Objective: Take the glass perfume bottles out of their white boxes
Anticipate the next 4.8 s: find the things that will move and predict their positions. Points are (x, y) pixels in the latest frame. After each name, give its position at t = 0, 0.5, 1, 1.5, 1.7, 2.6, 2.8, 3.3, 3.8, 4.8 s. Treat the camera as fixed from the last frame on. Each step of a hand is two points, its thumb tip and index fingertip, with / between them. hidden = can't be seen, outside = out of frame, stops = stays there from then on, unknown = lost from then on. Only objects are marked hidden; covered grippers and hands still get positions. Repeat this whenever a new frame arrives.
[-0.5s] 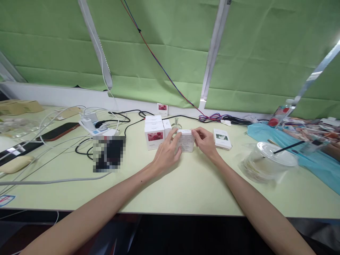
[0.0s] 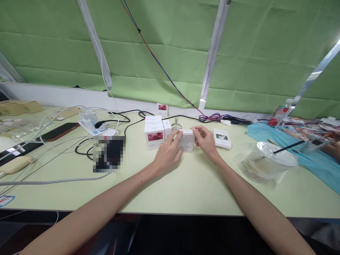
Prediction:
white perfume box with printed text: (186, 141) (186, 141) (186, 141) (186, 141) (186, 140) (180, 139) (178, 140) (176, 141) (173, 140) (170, 138)
left hand: (180, 147)/(183, 132) (180, 148)/(184, 133) (180, 147)/(184, 134) (180, 148)/(183, 135) (181, 148)/(184, 136) (185, 150)/(185, 140) (184, 150)/(184, 143) (180, 148)/(180, 140) (176, 145)/(176, 137) (172, 139)/(171, 130)
right hand: (192, 128)/(192, 132) (192, 129)/(192, 131) (192, 131)/(191, 130) (192, 130)/(192, 130) (192, 129)/(192, 129) (182, 138)/(179, 132) (181, 140)/(176, 135) (179, 141)/(172, 136) (177, 143)/(173, 132) (176, 143)/(173, 133)

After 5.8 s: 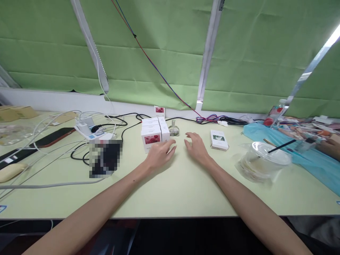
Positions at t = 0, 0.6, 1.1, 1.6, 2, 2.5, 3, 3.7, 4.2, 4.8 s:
white perfume box with green flower picture: (219, 140) (215, 139) (188, 142) (180, 144) stops
glass perfume bottle: (174, 130) (174, 130) (174, 130) (174, 130) (174, 130) (174, 130) (173, 129) (177, 132) (191, 136) (202, 142)
left hand: (174, 147)/(175, 145) (180, 158)/(180, 162) (181, 158)/(180, 160) (178, 157)/(178, 154) (179, 157)/(177, 155) (185, 167)/(189, 167) (187, 165)/(192, 158) (185, 158)/(192, 151) (182, 155)/(188, 151) (182, 154)/(190, 144)
right hand: (186, 140)/(184, 135) (207, 139)/(211, 132) (185, 148)/(186, 135) (179, 151)/(178, 135) (176, 151)/(178, 136) (183, 136)/(181, 128) (173, 131)/(168, 123) (177, 128)/(175, 128) (189, 131)/(192, 133) (201, 141)/(203, 140)

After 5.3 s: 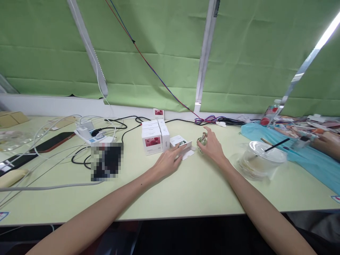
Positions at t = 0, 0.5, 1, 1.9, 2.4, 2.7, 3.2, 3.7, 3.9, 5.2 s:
white perfume box with green flower picture: (181, 145) (181, 145) (181, 145) (186, 149) (187, 150) (188, 149) (187, 148) (187, 150) stops
glass perfume bottle: (202, 142) (202, 145) (198, 150) (202, 147) (202, 145) (202, 145) (202, 143) (200, 142) (199, 141) hidden
left hand: (181, 155)/(188, 143) (181, 154)/(182, 139) (182, 154)/(182, 139) (192, 169)/(198, 149) (186, 161)/(187, 150) (185, 159)/(187, 149) (186, 160)/(187, 146) (187, 163)/(184, 143) (187, 164)/(184, 144) (188, 164)/(182, 146)
right hand: (199, 142)/(203, 128) (203, 141)/(205, 131) (199, 143)/(202, 137) (200, 140)/(206, 137) (198, 142)/(203, 138) (197, 140)/(203, 137) (197, 137)/(202, 135) (195, 138)/(200, 136) (195, 138)/(198, 136) (192, 139)/(195, 140)

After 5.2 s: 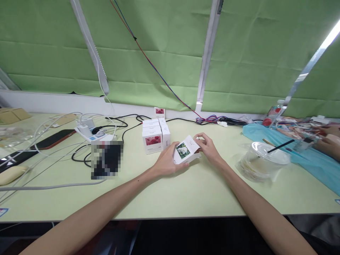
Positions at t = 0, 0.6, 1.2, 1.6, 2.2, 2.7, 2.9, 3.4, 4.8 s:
right hand: (193, 138)/(196, 139) (193, 138)/(194, 142) (193, 140)/(192, 143) (193, 149)/(190, 145) (193, 152)/(186, 148) (192, 153)/(187, 150) (193, 154)/(187, 152) (194, 155)/(186, 149) (193, 138)/(188, 141)

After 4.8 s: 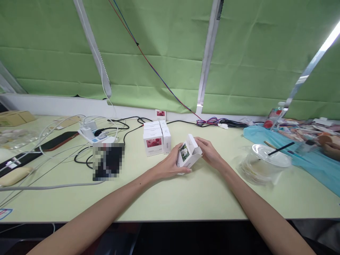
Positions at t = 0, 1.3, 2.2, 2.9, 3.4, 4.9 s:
white perfume box with green flower picture: (189, 152) (185, 147) stops
left hand: (190, 172)/(186, 143) (180, 150)/(178, 135) (179, 150)/(182, 136) (180, 150)/(182, 139) stops
right hand: (194, 140)/(189, 143) (194, 139)/(193, 136) (193, 141)/(195, 137) (193, 141)/(194, 137) (193, 141)/(194, 137) (191, 143)/(189, 138)

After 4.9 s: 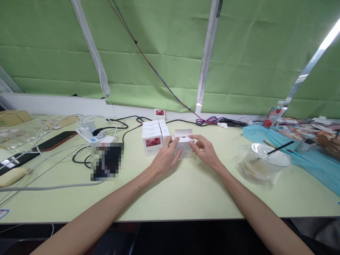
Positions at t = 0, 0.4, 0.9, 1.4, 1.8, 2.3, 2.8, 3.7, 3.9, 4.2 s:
right hand: (190, 142)/(188, 137) (190, 143)/(188, 138) (191, 143)/(188, 138) (191, 142)/(187, 139) (192, 140)/(189, 140) (192, 140)/(192, 140) (195, 136)/(194, 141) (193, 140)/(190, 138) stops

